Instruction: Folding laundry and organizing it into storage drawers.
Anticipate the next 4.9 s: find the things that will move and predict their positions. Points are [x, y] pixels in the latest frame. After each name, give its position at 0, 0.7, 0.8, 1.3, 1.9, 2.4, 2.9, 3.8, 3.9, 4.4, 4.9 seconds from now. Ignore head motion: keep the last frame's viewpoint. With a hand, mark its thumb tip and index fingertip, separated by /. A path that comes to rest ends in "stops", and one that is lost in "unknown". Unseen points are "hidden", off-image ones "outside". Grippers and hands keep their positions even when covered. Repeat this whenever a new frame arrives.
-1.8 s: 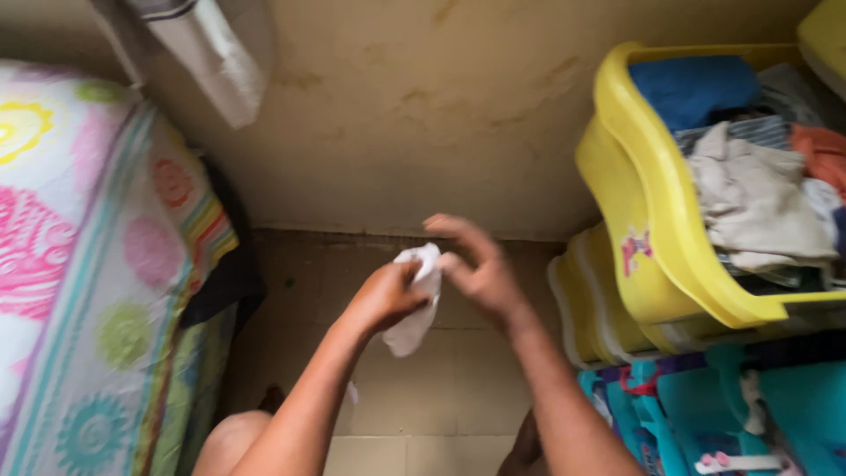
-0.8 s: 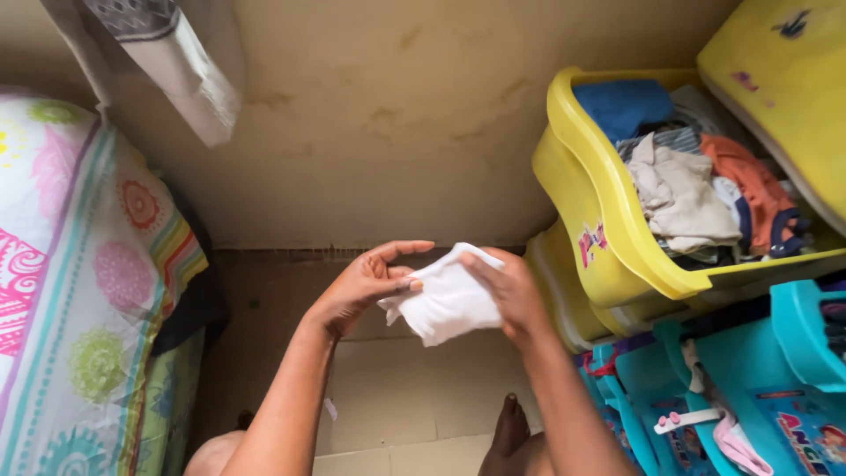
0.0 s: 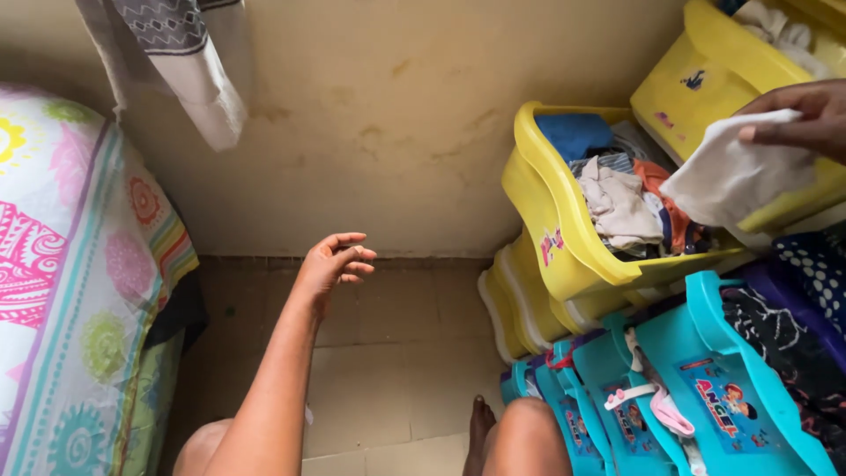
small white garment: [592, 248] [699, 217] [680, 207] [664, 187] [660, 191] [673, 187] hidden hidden hidden [662, 191] hidden
left hand: [360, 248]/[361, 237] [363, 257]/[365, 247] [364, 256]/[368, 248] [364, 262]/[368, 254] [361, 267]/[364, 260] [351, 266]/[355, 259] [357, 268]/[361, 262] [363, 265]/[367, 260] [365, 266]/[368, 260] [363, 265]/[367, 259] [316, 255]/[323, 255]

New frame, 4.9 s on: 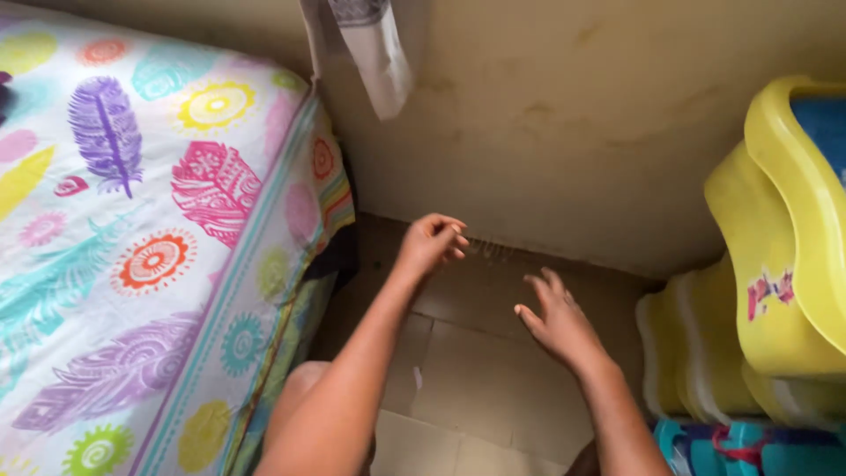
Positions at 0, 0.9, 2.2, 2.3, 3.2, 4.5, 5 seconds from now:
small white vest: hidden outside [352, 80] [376, 50] [502, 193] [514, 259] [495, 255]
navy and white star-print garment: hidden outside [189, 194] [123, 212] [110, 288] stops
grey garment: hidden outside [61, 233] [68, 229] [118, 197] stops
left hand: [457, 230]/[463, 231] outside [81, 171]/[102, 161] [29, 184]/[32, 173] [435, 183]/[454, 182] [469, 259]/[473, 245] [440, 189]/[471, 202]
right hand: [518, 312]/[528, 281] [515, 306]/[527, 278] [328, 78]/[306, 71] [370, 30]/[357, 14] [549, 230]/[536, 217] [554, 239]/[552, 221] [551, 237]/[546, 230]

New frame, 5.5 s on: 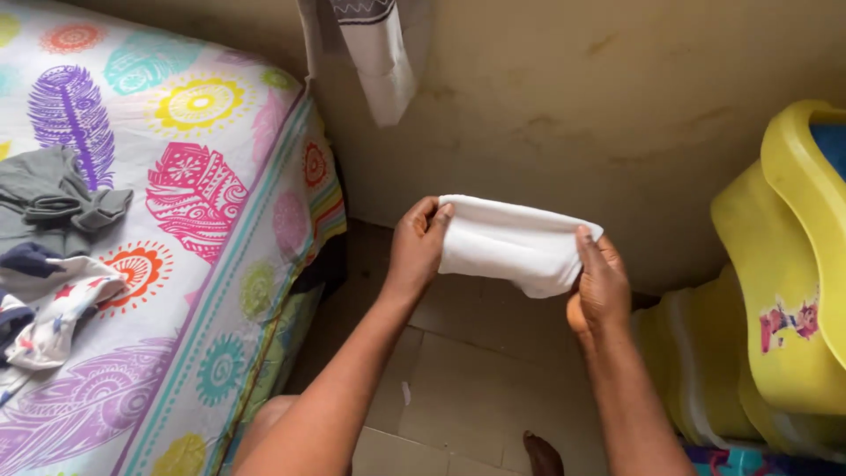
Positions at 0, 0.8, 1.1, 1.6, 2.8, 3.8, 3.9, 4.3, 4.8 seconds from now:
small white vest: [513, 246] [511, 249] [511, 244] [520, 240] [509, 246] [515, 272] [515, 261] [510, 266] [484, 261]
left hand: [452, 206]/[455, 218] [446, 197]/[447, 205] [452, 202]/[457, 193] [459, 207]/[451, 215] [460, 201]/[457, 177] [526, 246]/[539, 230] [498, 232]/[504, 212] [501, 224]/[510, 234] [492, 234]/[497, 238]
right hand: [579, 234]/[567, 228] [577, 233]/[577, 235] [600, 234]/[596, 228] [594, 230]/[590, 222] [571, 235]/[577, 207] [531, 241]/[528, 218] [533, 238]/[531, 217] [552, 235]/[542, 232] [513, 250]/[499, 256]

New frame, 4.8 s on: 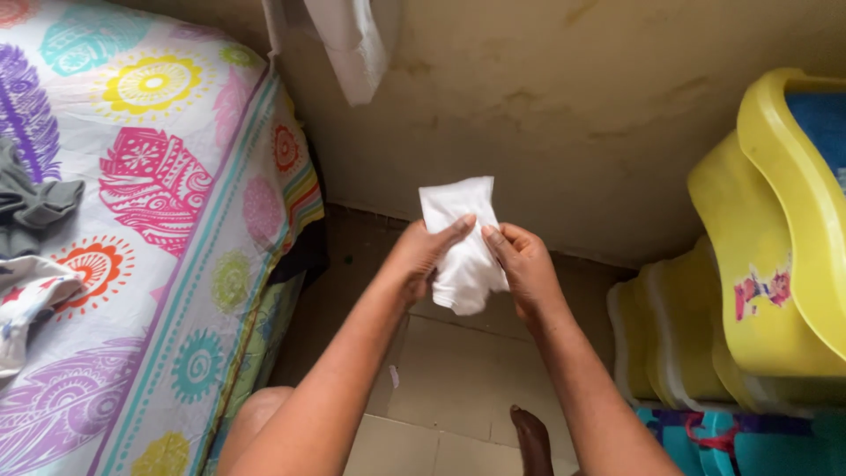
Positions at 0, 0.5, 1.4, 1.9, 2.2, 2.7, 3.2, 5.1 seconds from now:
small white vest: [463, 243] [448, 233] [454, 212] [458, 221] [474, 236] [513, 248] outside hidden
left hand: [469, 216]/[476, 220] [439, 190]/[451, 214] [436, 183]/[453, 195] [465, 220]/[467, 206] [481, 263]/[485, 242] [440, 216]/[445, 215] [429, 213]/[437, 209] [447, 221]/[450, 211]
right hand: [492, 231]/[478, 238] [482, 251]/[481, 246] [499, 234]/[499, 211] [503, 227]/[492, 225] [491, 225]/[488, 236] [541, 216]/[522, 213] outside unknown

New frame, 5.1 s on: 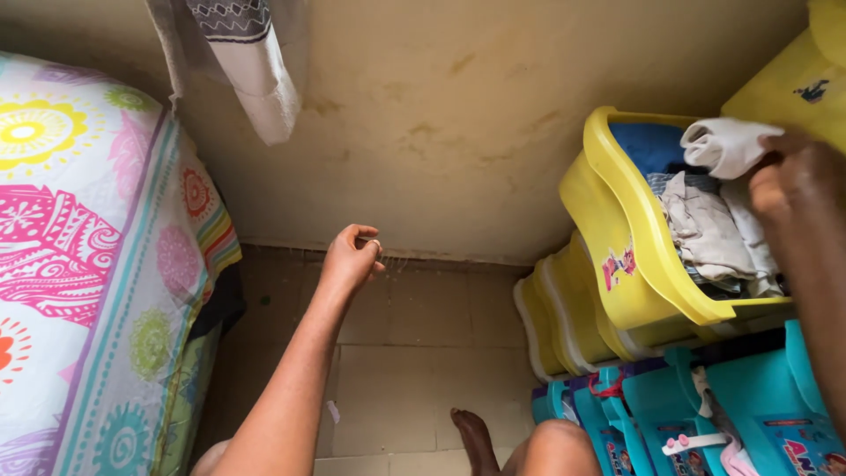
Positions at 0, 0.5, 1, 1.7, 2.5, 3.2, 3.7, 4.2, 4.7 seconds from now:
small white vest: hidden hidden [698, 161] [693, 142] [697, 139] [706, 145] [715, 151] stops
left hand: [374, 243]/[375, 232] [378, 242]/[377, 233] [382, 247]/[378, 236] [381, 246]/[376, 234] [380, 254]/[374, 240] [386, 262]/[379, 249] [390, 264]/[382, 248] [392, 269]/[389, 251] [396, 272]/[391, 249]

